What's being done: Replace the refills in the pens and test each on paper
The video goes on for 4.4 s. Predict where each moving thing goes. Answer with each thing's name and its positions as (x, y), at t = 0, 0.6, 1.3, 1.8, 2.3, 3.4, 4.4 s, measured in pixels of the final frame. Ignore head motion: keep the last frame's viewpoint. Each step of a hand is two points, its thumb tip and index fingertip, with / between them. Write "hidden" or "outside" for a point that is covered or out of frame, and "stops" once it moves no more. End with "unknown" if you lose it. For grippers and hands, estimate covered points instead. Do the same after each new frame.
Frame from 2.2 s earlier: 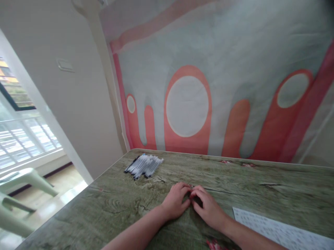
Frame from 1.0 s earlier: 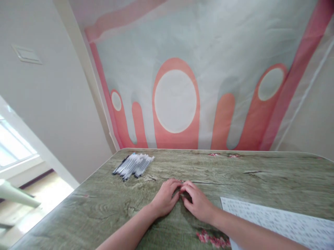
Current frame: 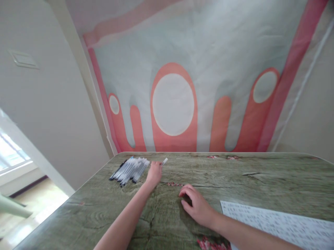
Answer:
clear gel pen with black end: (162, 164) (208, 180) (208, 184) (207, 185) (210, 186) stops
small translucent pen cap: hidden hidden hidden hidden (218, 158) (226, 160) (226, 159)
left hand: (161, 166)/(162, 165) (212, 169)/(213, 169) (208, 165)/(210, 170) (209, 164)/(210, 172) (209, 169)/(211, 170) stops
right hand: (184, 202)/(181, 199) (207, 159)/(208, 166) (207, 163)/(205, 170) (207, 163)/(206, 168) (217, 155)/(216, 160) (226, 159)/(224, 160) (226, 162)/(224, 160)

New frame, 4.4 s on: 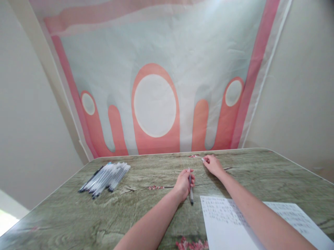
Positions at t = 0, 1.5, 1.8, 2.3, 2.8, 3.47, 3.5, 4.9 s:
right hand: (205, 162)/(203, 160) (207, 162)/(205, 159) (206, 160)/(205, 158) (192, 166)/(191, 169) (192, 167)/(192, 171) (192, 166)/(193, 169) (192, 166)/(193, 169) (206, 160)/(205, 162)

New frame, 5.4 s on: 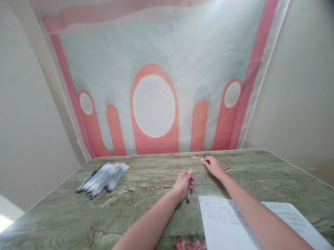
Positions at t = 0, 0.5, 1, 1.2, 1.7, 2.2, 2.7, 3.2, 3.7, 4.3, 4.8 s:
clear gel pen with black end: (189, 185) (189, 185) (189, 186) (189, 185) (189, 185) (189, 186) (189, 185) (189, 185) (189, 185) (186, 179) (179, 168)
left hand: (192, 172)/(193, 174) (191, 171)/(193, 174) (191, 171)/(193, 174) (191, 172)/(193, 174) (191, 170)/(193, 174) (192, 171)/(193, 174) (192, 171)/(193, 174) (192, 170)/(193, 174) (192, 171)/(193, 174) (183, 167)/(185, 166) (173, 164)/(172, 165)
right hand: (204, 161)/(204, 163) (206, 159)/(204, 160) (209, 161)/(208, 162) (208, 163)/(209, 165) (206, 159)/(205, 162) (208, 156)/(206, 161) (209, 155)/(207, 162) (208, 156)/(207, 162) (208, 155)/(206, 162) (198, 159)/(200, 166) (188, 166)/(190, 176)

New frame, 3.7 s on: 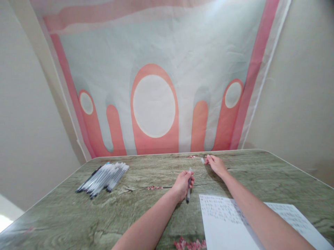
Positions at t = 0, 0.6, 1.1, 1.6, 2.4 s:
clear gel pen with black end: (189, 185) (186, 179) (179, 168) stops
left hand: (192, 171)/(193, 174) (183, 167)/(185, 166) (173, 164)/(172, 165) (179, 165)/(178, 164) (178, 165)/(178, 165)
right hand: (208, 156)/(206, 162) (198, 159)/(200, 166) (188, 166)/(190, 176) (189, 166)/(191, 173) (189, 167)/(191, 172)

